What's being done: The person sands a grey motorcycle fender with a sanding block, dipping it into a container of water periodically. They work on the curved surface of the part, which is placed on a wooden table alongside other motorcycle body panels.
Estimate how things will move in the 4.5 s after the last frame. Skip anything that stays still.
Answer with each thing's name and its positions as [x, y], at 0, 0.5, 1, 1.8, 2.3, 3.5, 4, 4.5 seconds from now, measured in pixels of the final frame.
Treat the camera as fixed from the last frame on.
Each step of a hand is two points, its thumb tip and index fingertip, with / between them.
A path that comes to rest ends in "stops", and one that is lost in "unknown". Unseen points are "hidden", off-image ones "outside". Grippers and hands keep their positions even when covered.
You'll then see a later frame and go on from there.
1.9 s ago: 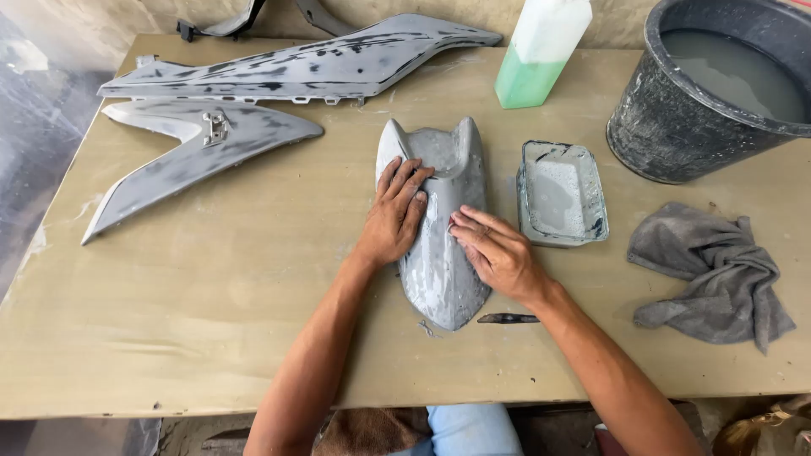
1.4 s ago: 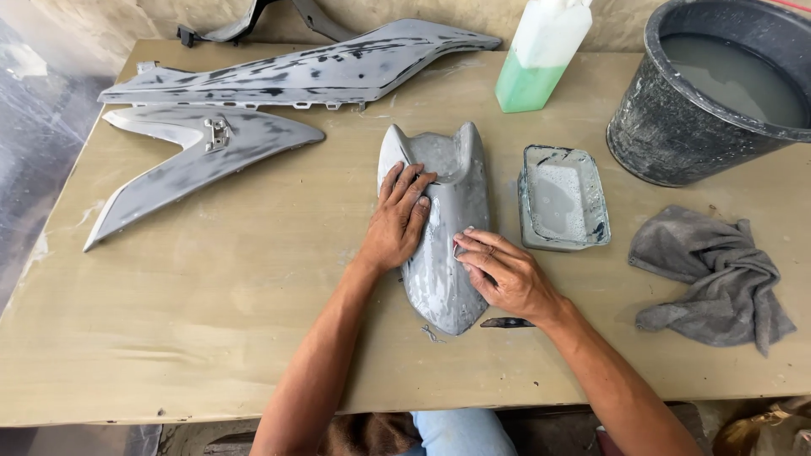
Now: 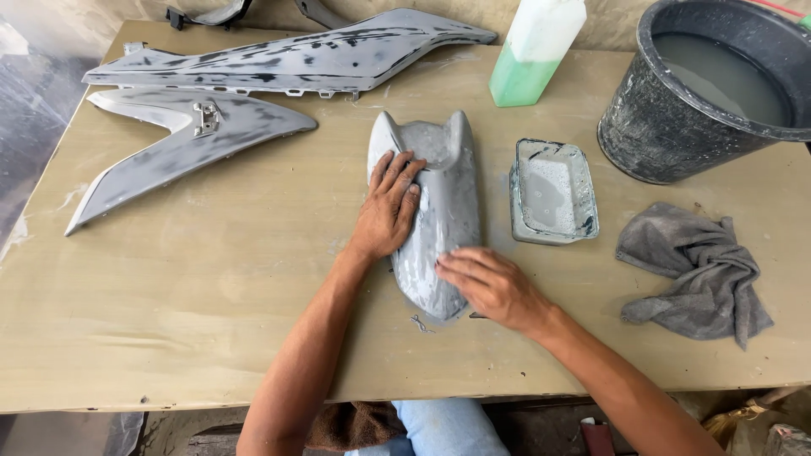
small dark red sanding pad: [441, 263] [446, 263] [441, 260] [438, 224] [442, 218] [441, 216] [431, 212] [437, 216]
right hand: [455, 275]/[439, 271] [452, 279]/[440, 272] [445, 276]/[437, 269] [438, 223]/[452, 221] [442, 217]/[456, 220] [443, 219]/[457, 219] [431, 209]/[447, 211] [438, 216]/[455, 218]

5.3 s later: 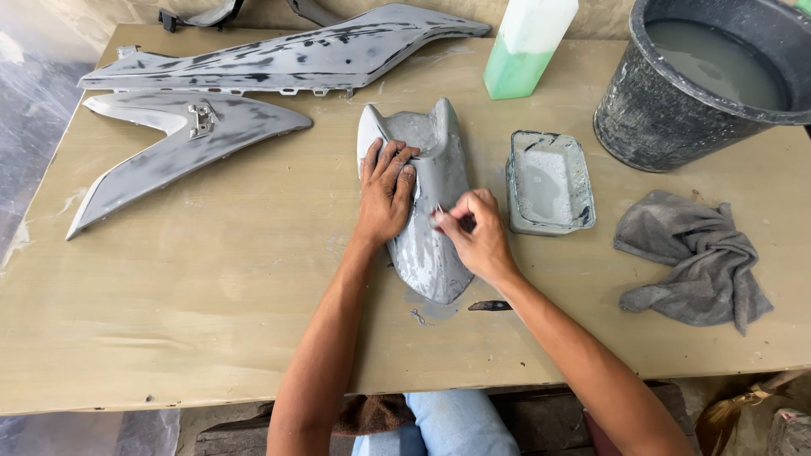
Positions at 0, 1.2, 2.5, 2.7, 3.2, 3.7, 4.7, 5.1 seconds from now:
small dark red sanding pad: [437, 217] [432, 187] [428, 199] [439, 237] [437, 207] [436, 194] [438, 256] [450, 258]
right hand: [438, 217]/[454, 219] [433, 186]/[452, 188] [429, 197]/[447, 197] [437, 237]/[455, 243] [437, 208]/[455, 207] [435, 191]/[454, 189] [434, 248]/[457, 240] [440, 220]/[450, 218]

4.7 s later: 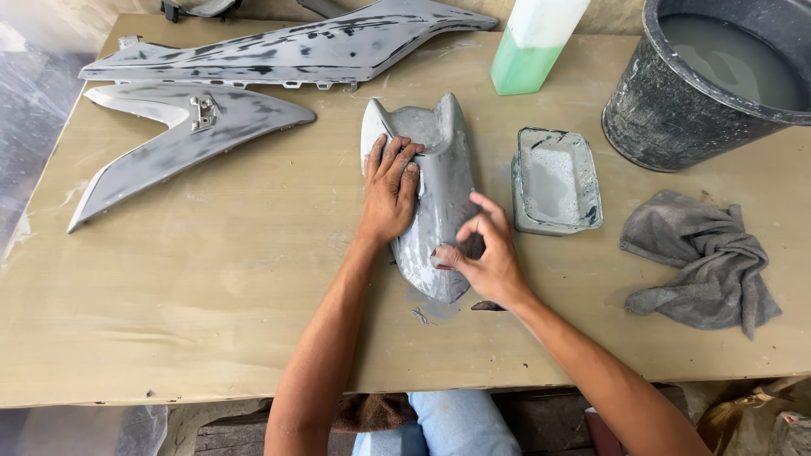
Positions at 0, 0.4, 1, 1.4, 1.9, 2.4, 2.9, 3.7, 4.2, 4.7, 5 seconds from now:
small dark red sanding pad: [441, 257] [453, 259] [533, 167] [533, 183] [531, 186] [540, 181] [546, 164] [446, 257] [444, 259] [442, 263] [435, 183]
right hand: [437, 248]/[460, 240] [443, 221]/[453, 219] [538, 169]/[550, 167] [534, 216]/[529, 187] [533, 189]/[533, 184] [541, 191]/[542, 177] [545, 163]/[550, 156] [448, 280]/[430, 275] [453, 281]/[427, 277] [459, 281]/[428, 278] [446, 214]/[419, 191]

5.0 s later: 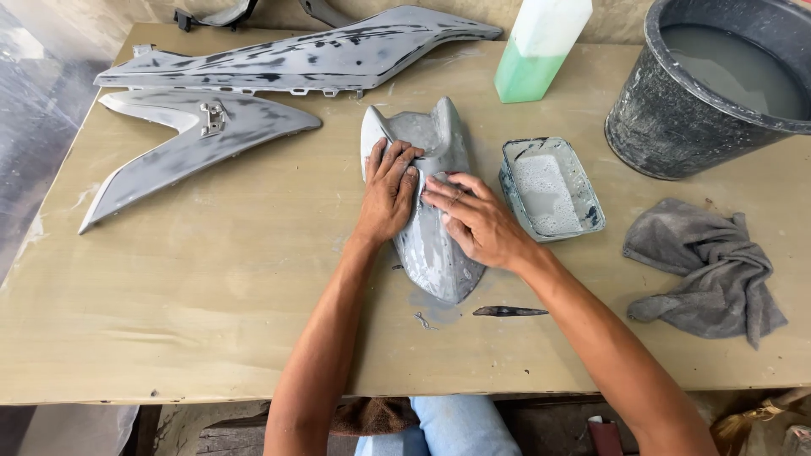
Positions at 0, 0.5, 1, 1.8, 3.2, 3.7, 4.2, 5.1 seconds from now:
small dark red sanding pad: [437, 184] [438, 184] [442, 199] [442, 234] hidden hidden hidden [445, 260]
right hand: [448, 214]/[422, 192] [449, 224]/[427, 191] [453, 237]/[431, 205] [435, 294]/[426, 242] [409, 255]/[421, 212] [413, 256]/[425, 212] [407, 266]/[420, 222] [417, 304]/[430, 255]

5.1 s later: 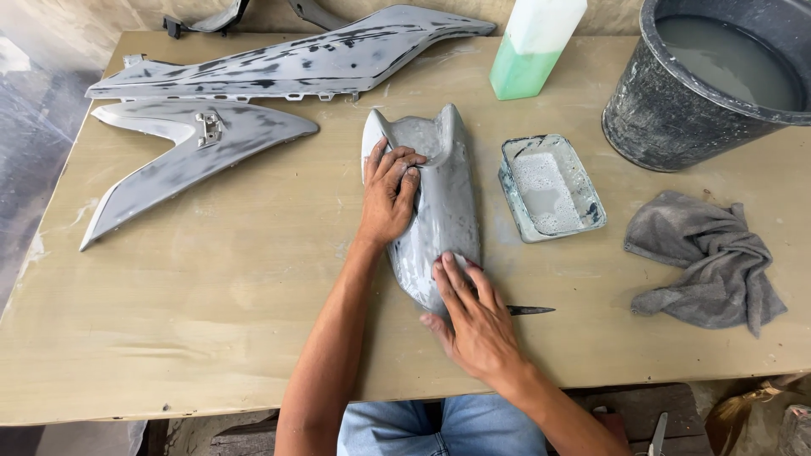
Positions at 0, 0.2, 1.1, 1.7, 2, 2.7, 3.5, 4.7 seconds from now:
small dark red sanding pad: [449, 262] [443, 232] [448, 265] [453, 246] [435, 164] [427, 171] [446, 207] [439, 162]
right hand: [423, 307]/[433, 258] [420, 277]/[427, 231] [456, 291]/[436, 278] [449, 313]/[440, 257] [425, 219]/[426, 171] [417, 227]/[415, 181] [428, 253]/[434, 207] [441, 175]/[436, 162]

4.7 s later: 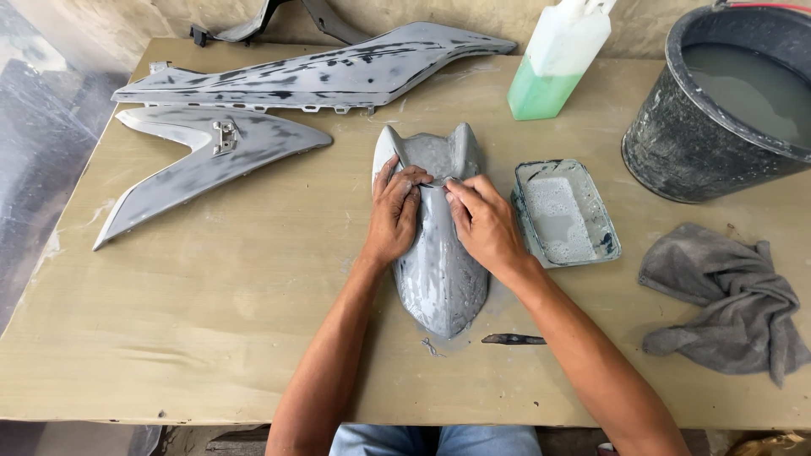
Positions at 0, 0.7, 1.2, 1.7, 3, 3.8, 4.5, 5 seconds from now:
small dark red sanding pad: [449, 185] [453, 219] [449, 216] [451, 198] [453, 219] [459, 221] [462, 249] [455, 219]
right hand: [450, 198]/[446, 184] [452, 240]/[444, 220] [435, 250]/[443, 210] [430, 236]/[445, 195] [430, 261]/[449, 214] [435, 268]/[453, 218] [433, 302]/[451, 248] [431, 264]/[450, 215]

